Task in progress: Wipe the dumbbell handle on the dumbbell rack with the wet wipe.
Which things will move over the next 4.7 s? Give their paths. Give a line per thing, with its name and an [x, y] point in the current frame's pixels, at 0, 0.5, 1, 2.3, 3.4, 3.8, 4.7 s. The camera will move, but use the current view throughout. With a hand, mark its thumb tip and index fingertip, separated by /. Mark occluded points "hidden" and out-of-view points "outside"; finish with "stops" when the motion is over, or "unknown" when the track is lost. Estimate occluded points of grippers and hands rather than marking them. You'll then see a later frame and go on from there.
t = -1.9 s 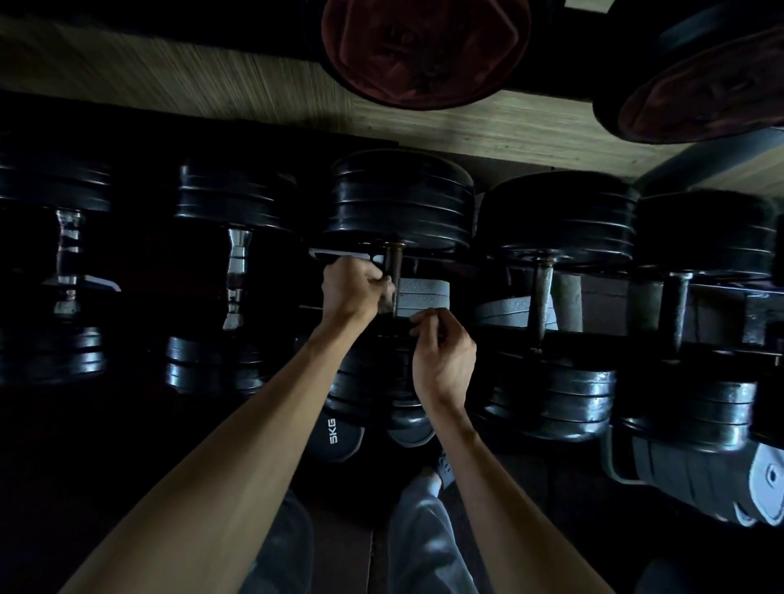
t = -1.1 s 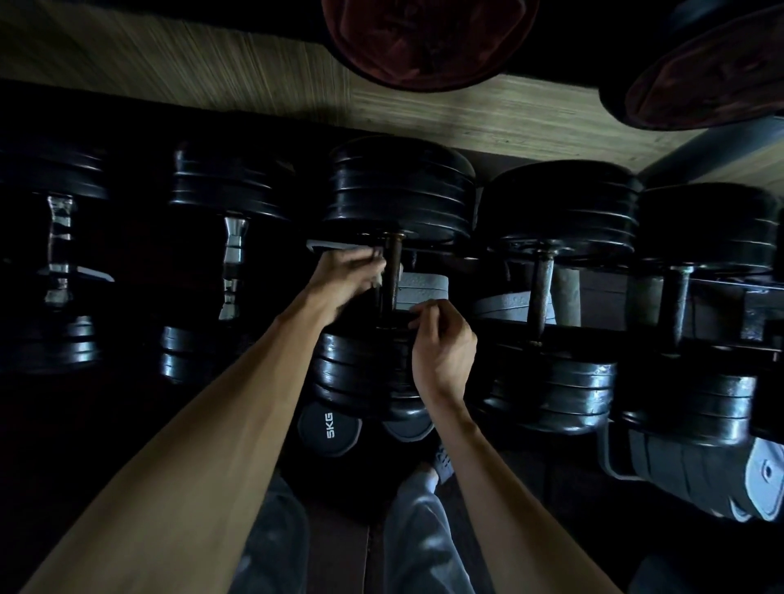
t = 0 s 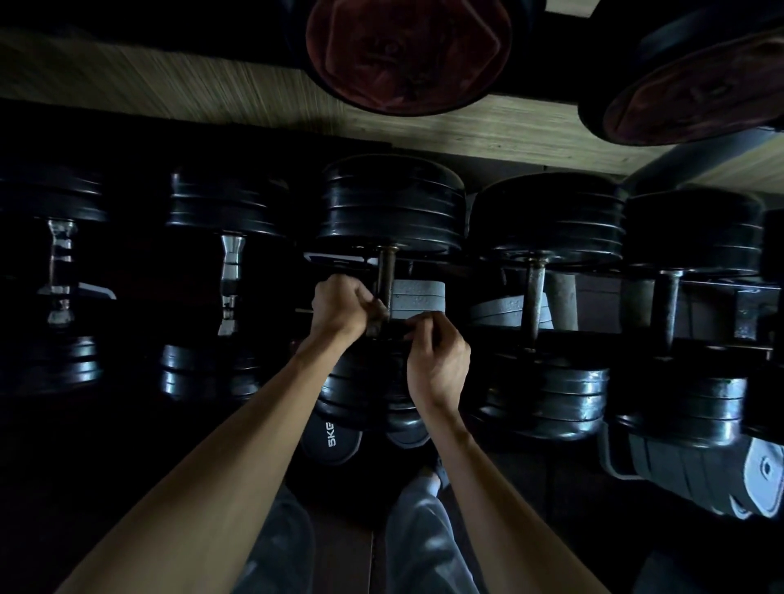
crumpled white wet wipe: [376, 317] [369, 324] [486, 346] [548, 326] [547, 278] [551, 304] [568, 328]
left hand: [363, 304]/[372, 304] [377, 317]/[373, 314] [478, 327]/[468, 310] [530, 333]/[534, 334] [531, 331]/[535, 335] [531, 331]/[535, 340] [562, 321]/[549, 315]
right hand: [429, 321]/[408, 335] [412, 322]/[418, 292] [477, 346]/[473, 333] [552, 328]/[553, 342] [550, 274]/[556, 269] [539, 293]/[558, 290] [583, 323]/[579, 319]

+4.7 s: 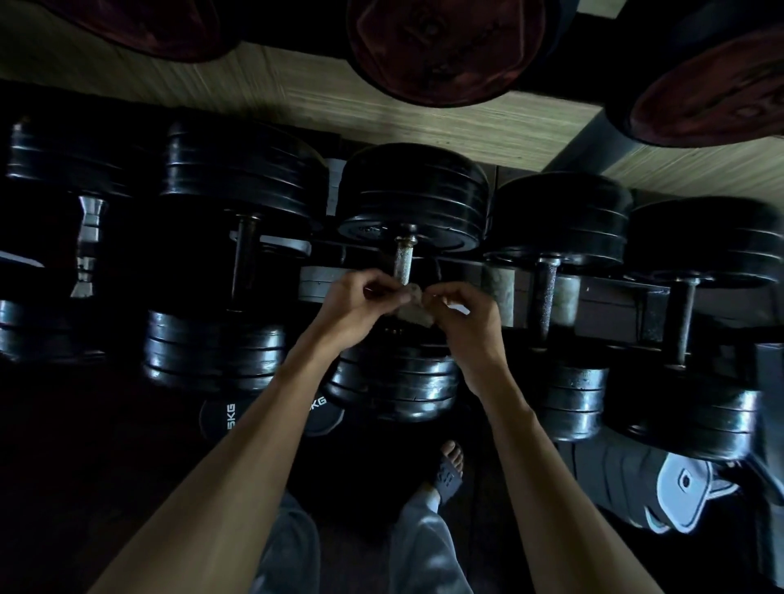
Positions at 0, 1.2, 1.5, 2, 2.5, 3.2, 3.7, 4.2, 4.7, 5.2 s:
crumpled white wet wipe: [414, 306] [399, 263] [396, 283] [395, 273] [397, 260] [389, 316] [389, 316] [420, 317] [567, 318] [568, 309]
left hand: [406, 298]/[400, 292] [407, 260]/[400, 258] [401, 287]/[389, 286] [399, 268]/[387, 263] [403, 257]/[391, 255] [386, 314]/[392, 312] [380, 301]/[391, 305] [416, 328]/[412, 320] [515, 338]/[520, 330] [540, 332]/[542, 340]
right hand: [429, 301]/[427, 298] [441, 316]/[421, 318] [441, 317]/[423, 323] [441, 317]/[424, 324] [441, 316]/[423, 321] [443, 318]/[431, 336] [441, 317]/[426, 330] [418, 331]/[418, 321] [573, 322]/[564, 322] [583, 297]/[569, 309]

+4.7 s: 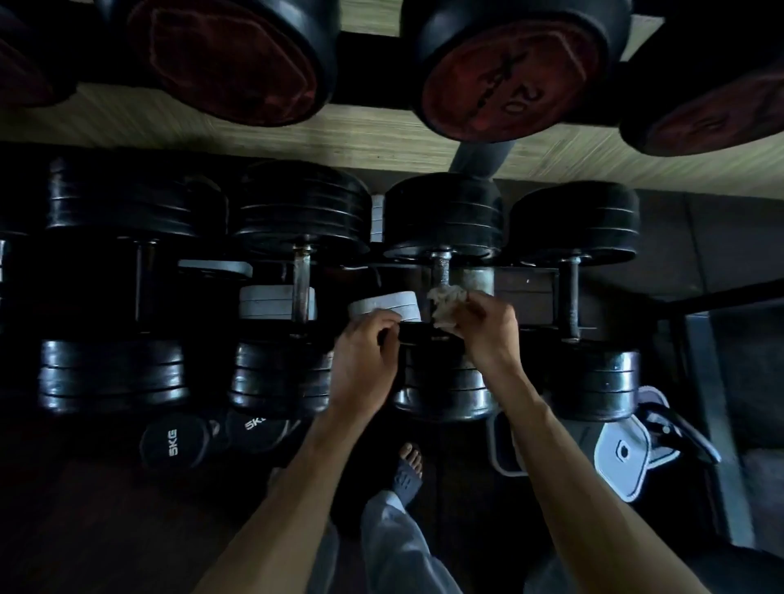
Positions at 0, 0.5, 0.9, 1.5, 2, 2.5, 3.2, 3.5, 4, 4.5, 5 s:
crumpled white wet wipe: [446, 305] [462, 298] [457, 313] [455, 306] [452, 286] [455, 286] [445, 314] [448, 283] [452, 318] [432, 272] [422, 309]
left hand: [394, 328]/[401, 320] [428, 321]/[437, 329] [426, 321]/[433, 325] [428, 323]/[437, 324] [430, 326]/[438, 325] [429, 325]/[438, 326] [428, 326]/[434, 335] [428, 325]/[434, 332] [447, 324]/[444, 312] [435, 262]/[437, 286] [422, 305]/[424, 313]
right hand: [453, 308]/[442, 308] [472, 285]/[464, 298] [453, 312]/[451, 325] [455, 302]/[454, 312] [455, 282]/[443, 283] [458, 278]/[453, 296] [445, 319]/[451, 319] [445, 276]/[452, 287] [452, 318]/[453, 313] [480, 327]/[468, 344] [480, 328]/[476, 351]

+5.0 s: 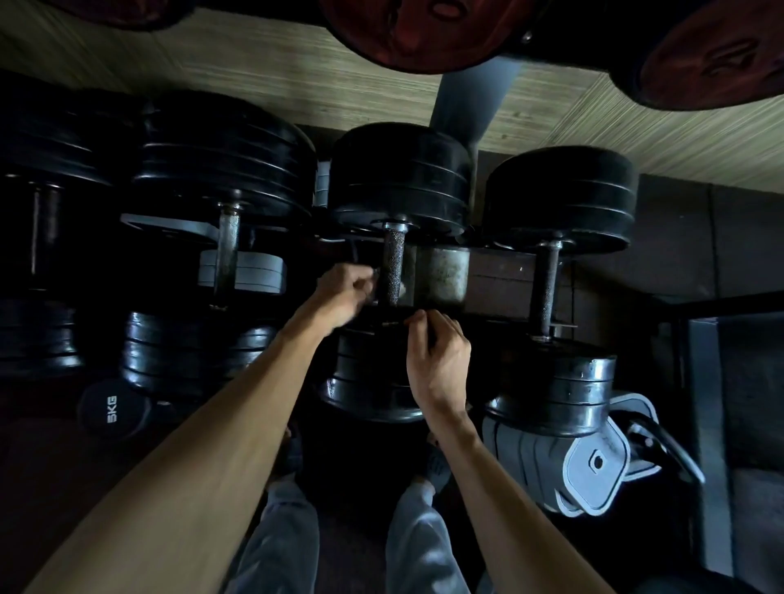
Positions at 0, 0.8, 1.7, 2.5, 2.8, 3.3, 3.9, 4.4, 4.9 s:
crumpled white wet wipe: [371, 288] [385, 248] [381, 240] [396, 271] [392, 254] [394, 242] [395, 293] [394, 296] [395, 286]
left hand: [371, 283]/[374, 293] [385, 244]/[382, 260] [386, 255]/[384, 270] [398, 285]/[389, 282] [395, 273]/[392, 246] [394, 251]/[393, 251] [383, 290]/[391, 295] [391, 306]/[397, 302] [398, 292]/[394, 290]

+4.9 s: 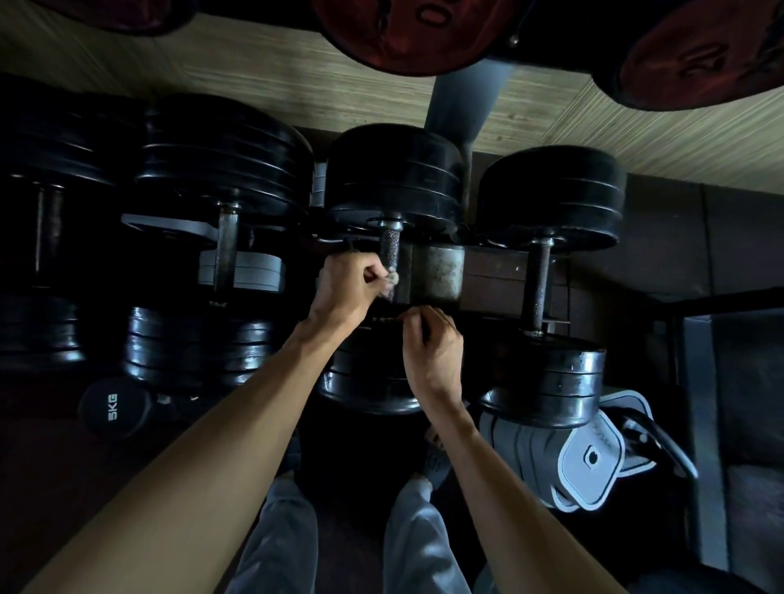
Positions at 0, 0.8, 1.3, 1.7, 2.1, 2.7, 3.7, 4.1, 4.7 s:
crumpled white wet wipe: [390, 282] [528, 319] [559, 266] [554, 286] [548, 307] [554, 265] [557, 270] [553, 288] [548, 260]
left hand: [393, 288]/[389, 285] [518, 325]/[501, 298] [514, 314]/[516, 314] [507, 316]/[518, 314] [505, 318]/[517, 318] [507, 317]/[516, 319] [509, 319]/[521, 321] stops
right hand: [417, 316]/[407, 334] [536, 316]/[539, 319] [557, 262]/[564, 259] [555, 288]/[557, 280] [551, 300]/[547, 294] [556, 259]/[552, 254] [556, 266]/[555, 262] [552, 281]/[555, 285] [547, 262]/[550, 266]

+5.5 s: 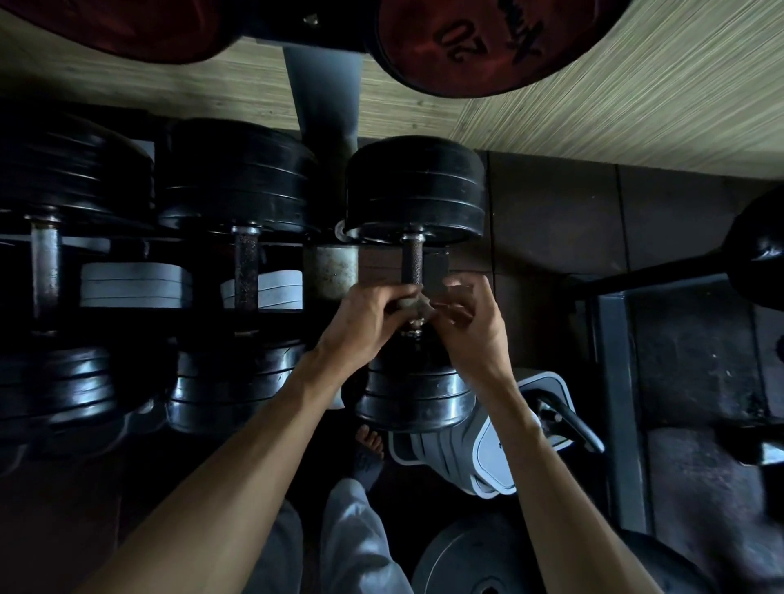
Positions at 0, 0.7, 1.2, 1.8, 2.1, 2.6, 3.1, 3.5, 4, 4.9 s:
crumpled white wet wipe: [418, 306] [410, 275] [414, 302] [407, 285] [401, 279] [390, 300] [389, 309] [389, 316] [405, 286] [416, 309]
left hand: [423, 308]/[420, 286] [409, 289]/[409, 280] [419, 318]/[417, 313] [404, 293]/[400, 287] [400, 287]/[398, 282] [391, 296]/[385, 286] [383, 308]/[385, 296] [387, 322]/[388, 322] [406, 292]/[404, 293] [394, 322]/[400, 307]
right hand: [425, 309]/[444, 287] [452, 317]/[441, 322] [458, 317]/[444, 328] [460, 321]/[442, 332] [458, 321]/[442, 331] [458, 321]/[440, 330] [460, 319]/[441, 330] [461, 319]/[440, 329] [460, 319]/[438, 325] [412, 319]/[414, 296]

